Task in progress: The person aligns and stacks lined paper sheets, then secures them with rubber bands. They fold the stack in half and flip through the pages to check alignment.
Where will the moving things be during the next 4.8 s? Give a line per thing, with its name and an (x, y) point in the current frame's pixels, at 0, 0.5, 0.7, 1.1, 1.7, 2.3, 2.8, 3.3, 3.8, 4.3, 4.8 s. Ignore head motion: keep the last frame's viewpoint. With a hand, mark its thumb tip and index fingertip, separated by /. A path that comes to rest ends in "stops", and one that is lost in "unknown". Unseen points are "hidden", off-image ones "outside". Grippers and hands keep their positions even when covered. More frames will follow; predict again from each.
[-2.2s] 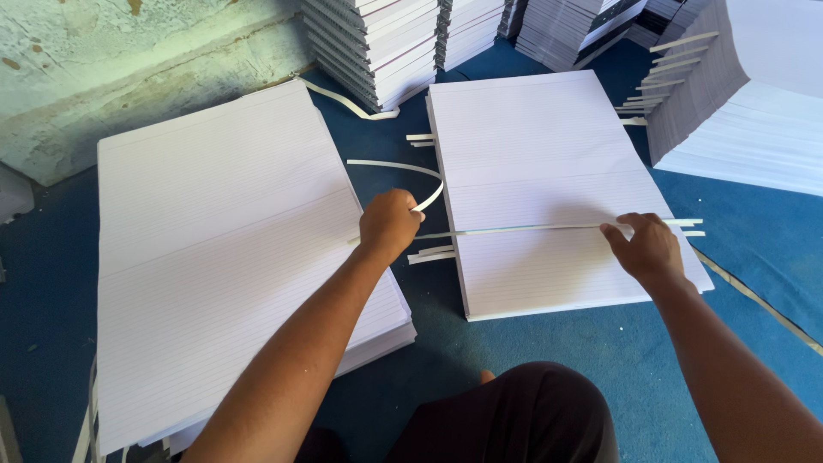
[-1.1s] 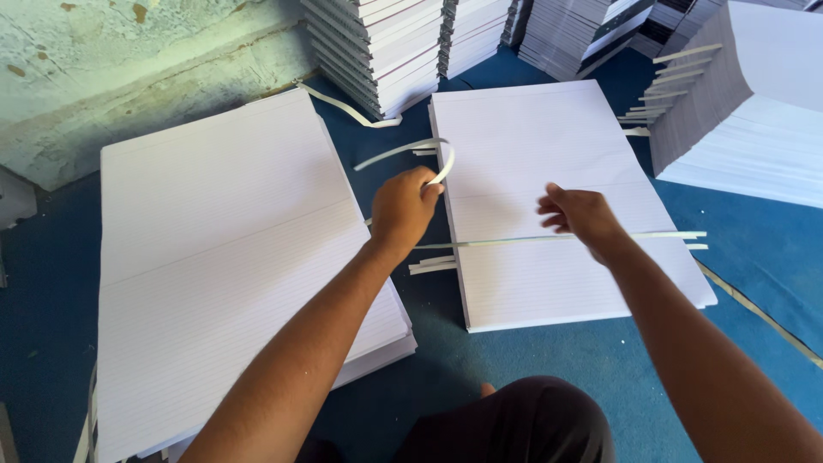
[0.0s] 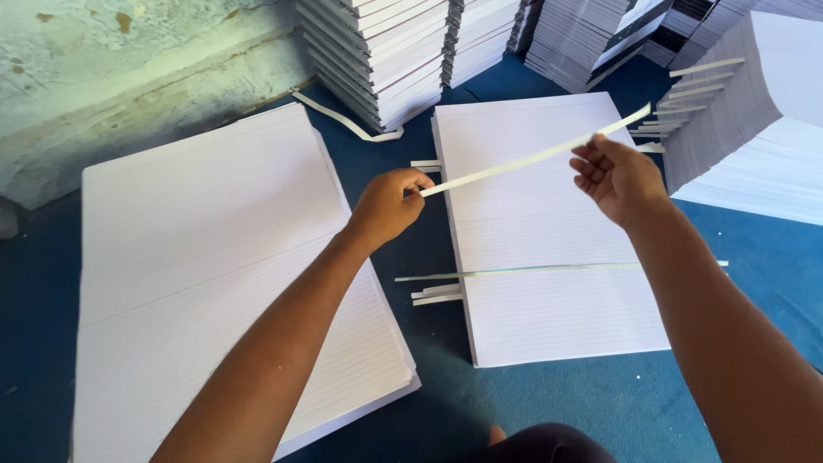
white paper strip: (514, 165) (553, 146) (558, 140) (539, 144) (526, 148) (525, 147) (527, 144) (526, 148) (531, 147) stops
left hand: (421, 198)/(430, 189) (449, 175)/(452, 164) (443, 164)/(444, 162) (433, 162)/(435, 159) (456, 171)/(440, 166) (456, 186)/(433, 165) (455, 182)/(443, 163) (457, 184)/(442, 164) (456, 186)/(442, 165) (455, 186)/(438, 161) (458, 183)/(435, 150)
right hand: (597, 137)/(588, 144) (617, 141)/(613, 146) (612, 141)/(609, 147) (589, 146)/(586, 152) (592, 172)/(616, 163) (596, 174)/(634, 165) (597, 166)/(623, 146) (596, 168)/(622, 145) (597, 169)/(619, 147) (598, 170)/(629, 144) (593, 170)/(633, 127)

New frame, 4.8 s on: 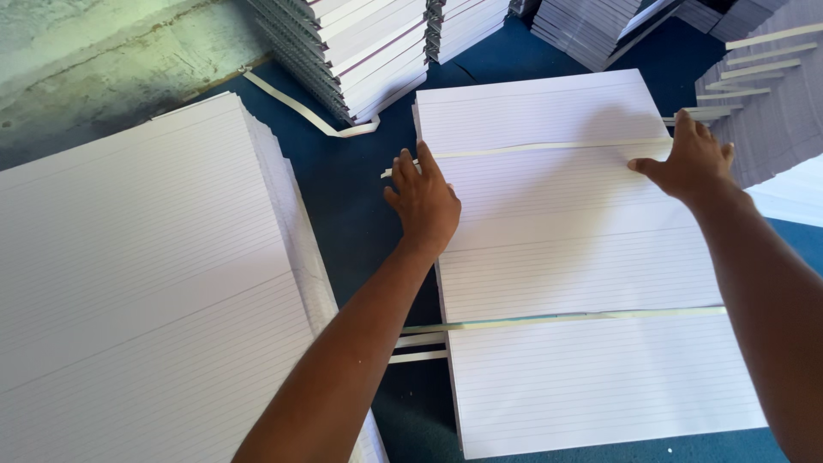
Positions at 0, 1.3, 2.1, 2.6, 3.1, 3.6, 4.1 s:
white paper strip with green edge: (566, 316) (592, 316) (590, 305) (587, 300) (598, 303) stops
left hand: (448, 187)/(419, 145) (476, 345)/(450, 328) (479, 353)/(464, 310) (480, 357)/(464, 313) (477, 349)/(464, 309) stops
right hand: (626, 167)/(685, 110) (754, 303)/(777, 297) (743, 299)/(765, 294) (735, 282)/(735, 307) (723, 292)/(746, 297) (717, 281)/(731, 294) (741, 282)/(761, 288)

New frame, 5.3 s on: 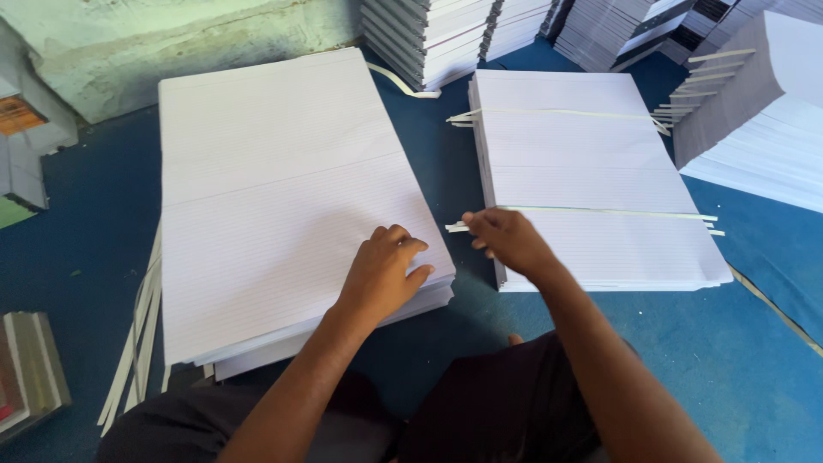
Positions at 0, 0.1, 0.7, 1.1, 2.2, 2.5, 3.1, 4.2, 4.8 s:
left hand: (429, 269)/(424, 247) (425, 279)/(419, 253) (417, 283)/(407, 249) (417, 275)/(406, 243) (411, 254)/(406, 253) (413, 254)/(408, 251) (411, 247)/(407, 246) (404, 166)/(403, 158) (390, 158)/(369, 149)
right hand: (466, 214)/(472, 232) (454, 227)/(458, 246) (450, 235)/(450, 260) (470, 217)/(438, 242) (441, 220)/(421, 244) (438, 216)/(425, 243) (453, 208)/(418, 245) (450, 243)/(455, 274) (444, 232)/(460, 265)

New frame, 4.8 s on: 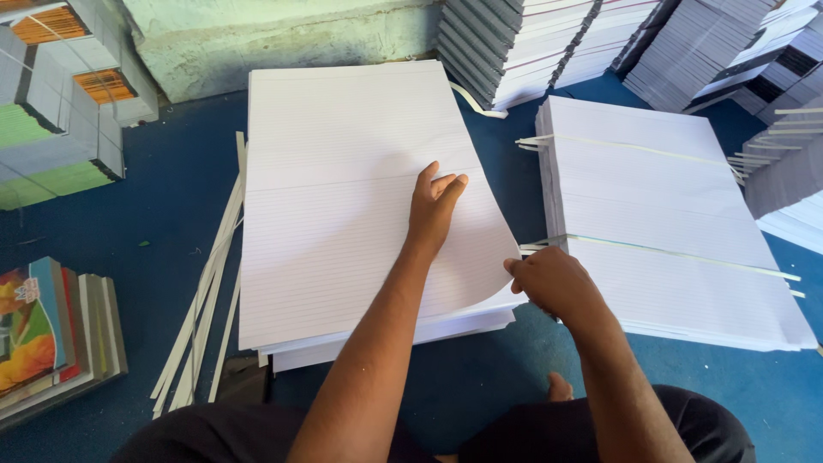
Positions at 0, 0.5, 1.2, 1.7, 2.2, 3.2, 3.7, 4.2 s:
left hand: (465, 177)/(437, 164) (416, 160)/(421, 167) (398, 151)/(413, 163) (391, 150)/(409, 158) (430, 146)/(422, 152) (456, 160)/(429, 150) (455, 161)/(431, 151) (447, 166)/(422, 143)
right hand: (509, 259)/(521, 295) (454, 281)/(480, 298) (473, 312)/(500, 324) (487, 319)/(510, 326) (490, 318)/(512, 324) (494, 316)/(515, 325) (495, 315)/(514, 325) (494, 305)/(521, 318)

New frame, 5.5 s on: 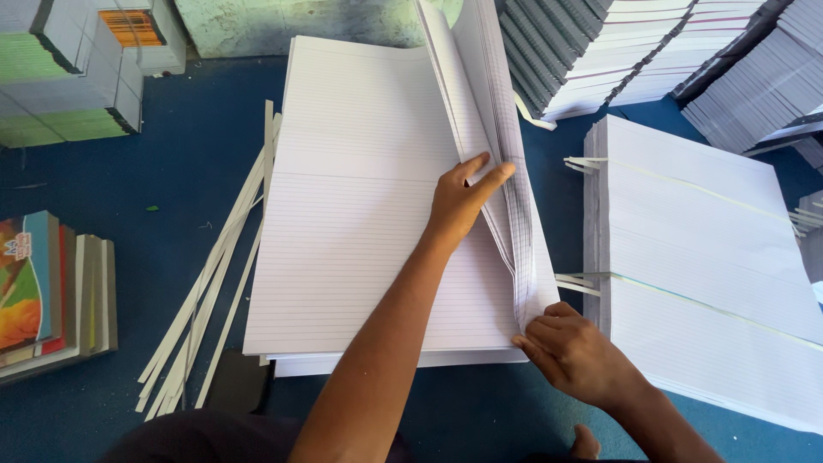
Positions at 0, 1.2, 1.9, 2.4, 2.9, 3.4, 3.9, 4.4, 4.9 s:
left hand: (507, 170)/(484, 158) (498, 178)/(492, 157) (478, 175)/(483, 142) (504, 165)/(482, 150) (501, 170)/(483, 150) (499, 172)/(486, 150) (501, 172)/(484, 149) (484, 178)/(475, 142) (498, 163)/(485, 152)

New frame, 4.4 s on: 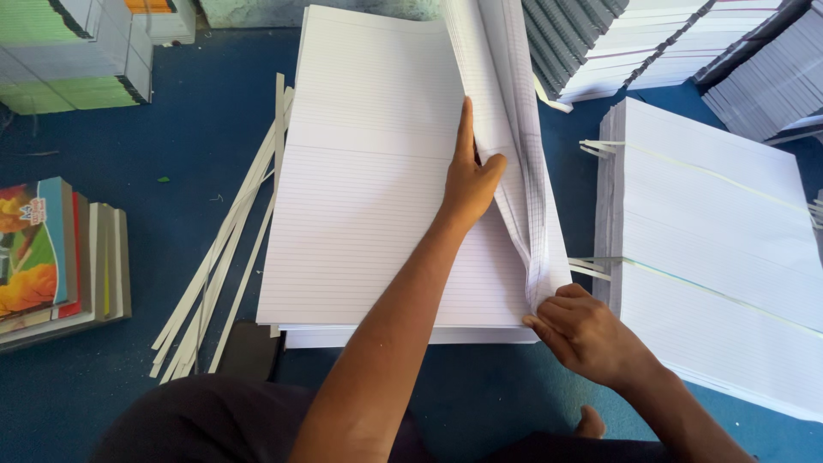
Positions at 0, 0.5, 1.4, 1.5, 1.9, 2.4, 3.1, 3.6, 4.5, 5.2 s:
left hand: (500, 160)/(492, 123) (515, 145)/(501, 134) (522, 149)/(500, 132) (522, 151)/(501, 131) (520, 151)/(501, 131) (496, 157)/(481, 107) (523, 150)/(505, 130) (521, 152)/(506, 130) (521, 152)/(507, 131) (516, 142)/(506, 128)

